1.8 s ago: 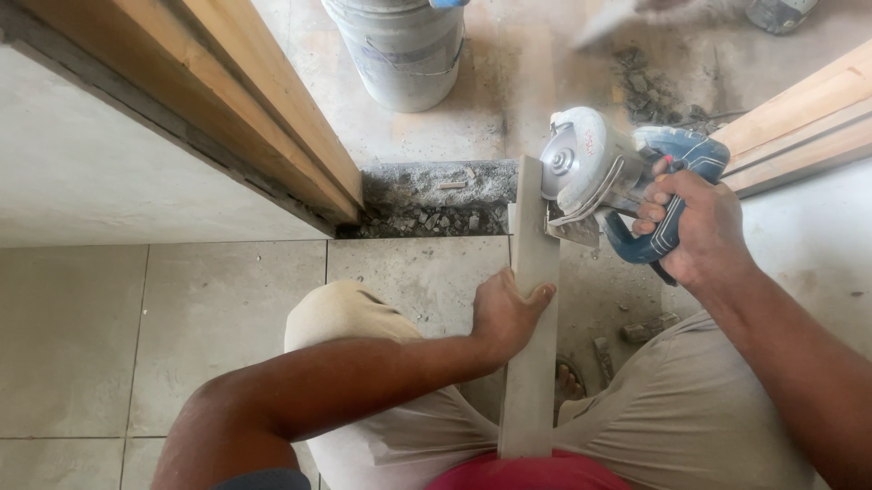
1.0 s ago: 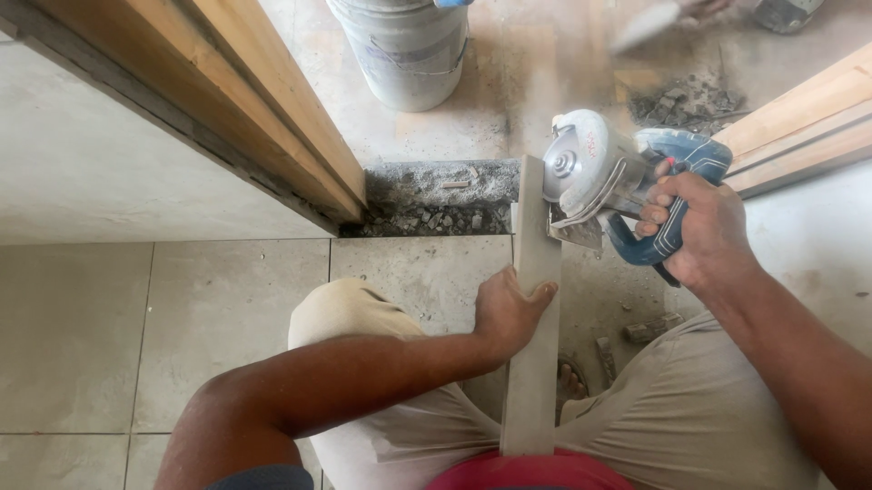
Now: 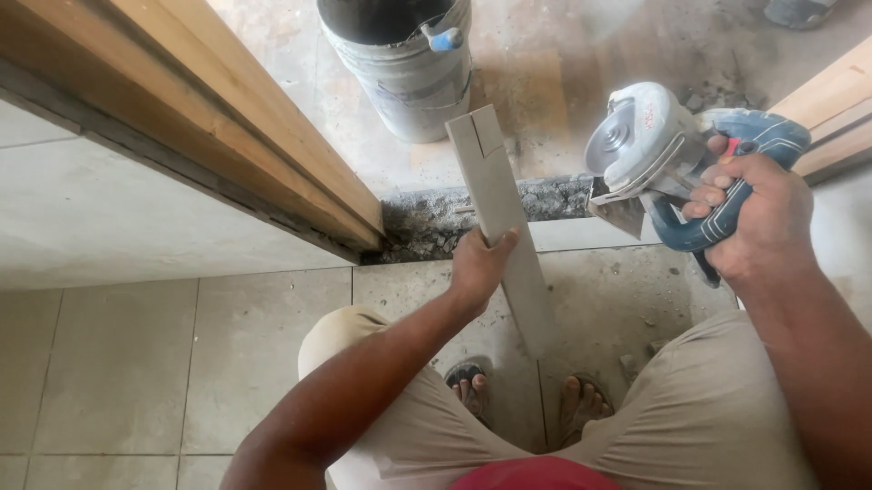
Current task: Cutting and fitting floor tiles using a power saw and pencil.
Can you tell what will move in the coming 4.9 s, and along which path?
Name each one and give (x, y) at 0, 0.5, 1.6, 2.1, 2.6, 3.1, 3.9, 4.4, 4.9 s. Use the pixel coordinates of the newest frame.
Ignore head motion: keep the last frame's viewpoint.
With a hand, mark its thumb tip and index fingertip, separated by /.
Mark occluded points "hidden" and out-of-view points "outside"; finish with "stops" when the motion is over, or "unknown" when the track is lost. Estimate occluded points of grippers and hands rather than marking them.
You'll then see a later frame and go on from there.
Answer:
blue and silver power saw: (685, 161) (639, 168) (583, 199) (585, 200) (589, 199) (594, 198) (591, 201) (596, 198) (600, 194)
long gray tile strip: (507, 231) (547, 254) (540, 236) (542, 238) (545, 238) (554, 238) (554, 237) (559, 238) (567, 237)
left hand: (511, 233)/(503, 244) (550, 251)/(552, 250) (565, 222)/(570, 217) (569, 225)/(575, 221) (580, 234)/(580, 229) (577, 234)/(578, 229) (595, 255)/(579, 232) (586, 242)/(584, 230) (592, 248)/(586, 241)
right hand: (725, 165)/(715, 145) (691, 165)/(678, 147) (624, 188)/(622, 177) (628, 188)/(625, 179) (630, 188)/(626, 181) (637, 186)/(633, 179) (636, 188)/(632, 182) (640, 187)/(636, 179) (646, 182)/(641, 177)

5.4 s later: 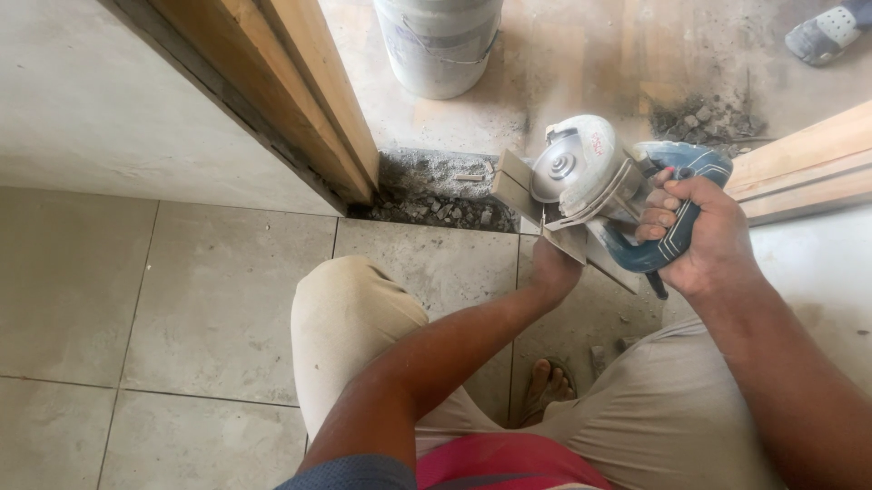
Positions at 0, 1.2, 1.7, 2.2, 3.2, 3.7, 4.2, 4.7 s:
left hand: (583, 229)/(582, 227) (593, 245)/(589, 246) (594, 245)/(590, 247) (592, 246)/(590, 248) (594, 248)/(588, 241) (595, 247)/(594, 247) (601, 241)/(598, 245) (597, 240)/(591, 245)

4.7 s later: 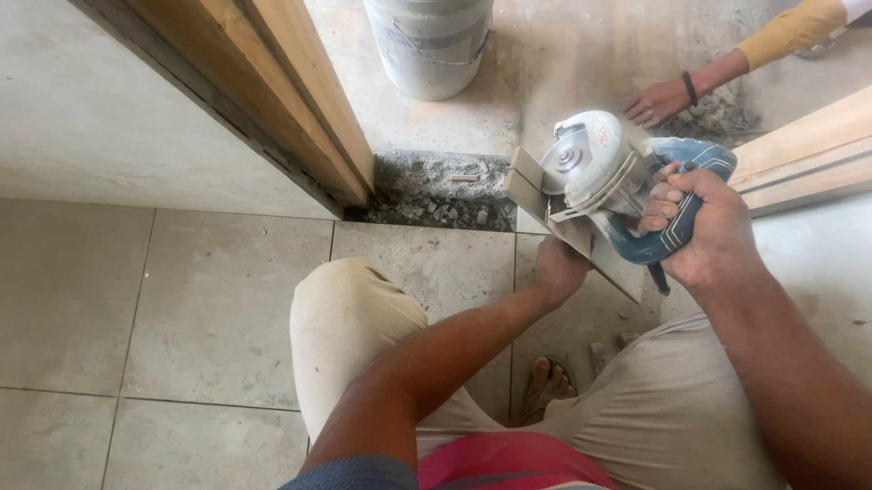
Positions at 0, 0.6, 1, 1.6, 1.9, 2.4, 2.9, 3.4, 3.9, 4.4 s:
blue and silver power saw: (629, 185) (629, 184) (628, 186) (632, 184) (659, 172) (681, 153) (657, 161) (648, 170) (636, 175) (634, 175)
long gray tile strip: (571, 229) (570, 228) (571, 228) (578, 230) (575, 254) (530, 233) (524, 291) (539, 287) stops
left hand: (593, 237)/(587, 242) (592, 237)/(588, 241) (594, 234)/(590, 239) (596, 240)/(590, 241) (589, 257)/(590, 263) (548, 245)/(540, 244) (524, 258)/(511, 269) (540, 257)/(526, 267) (539, 256)/(524, 265) (541, 256)/(529, 271)
right hand: (674, 180)/(672, 173) (675, 179)/(672, 173) (674, 180)/(672, 172) (673, 178)/(672, 172) (704, 163)/(694, 154) (736, 163)/(718, 137) (692, 158)/(688, 136) (681, 165)/(669, 143) (667, 168)/(658, 151) (665, 166)/(658, 152)

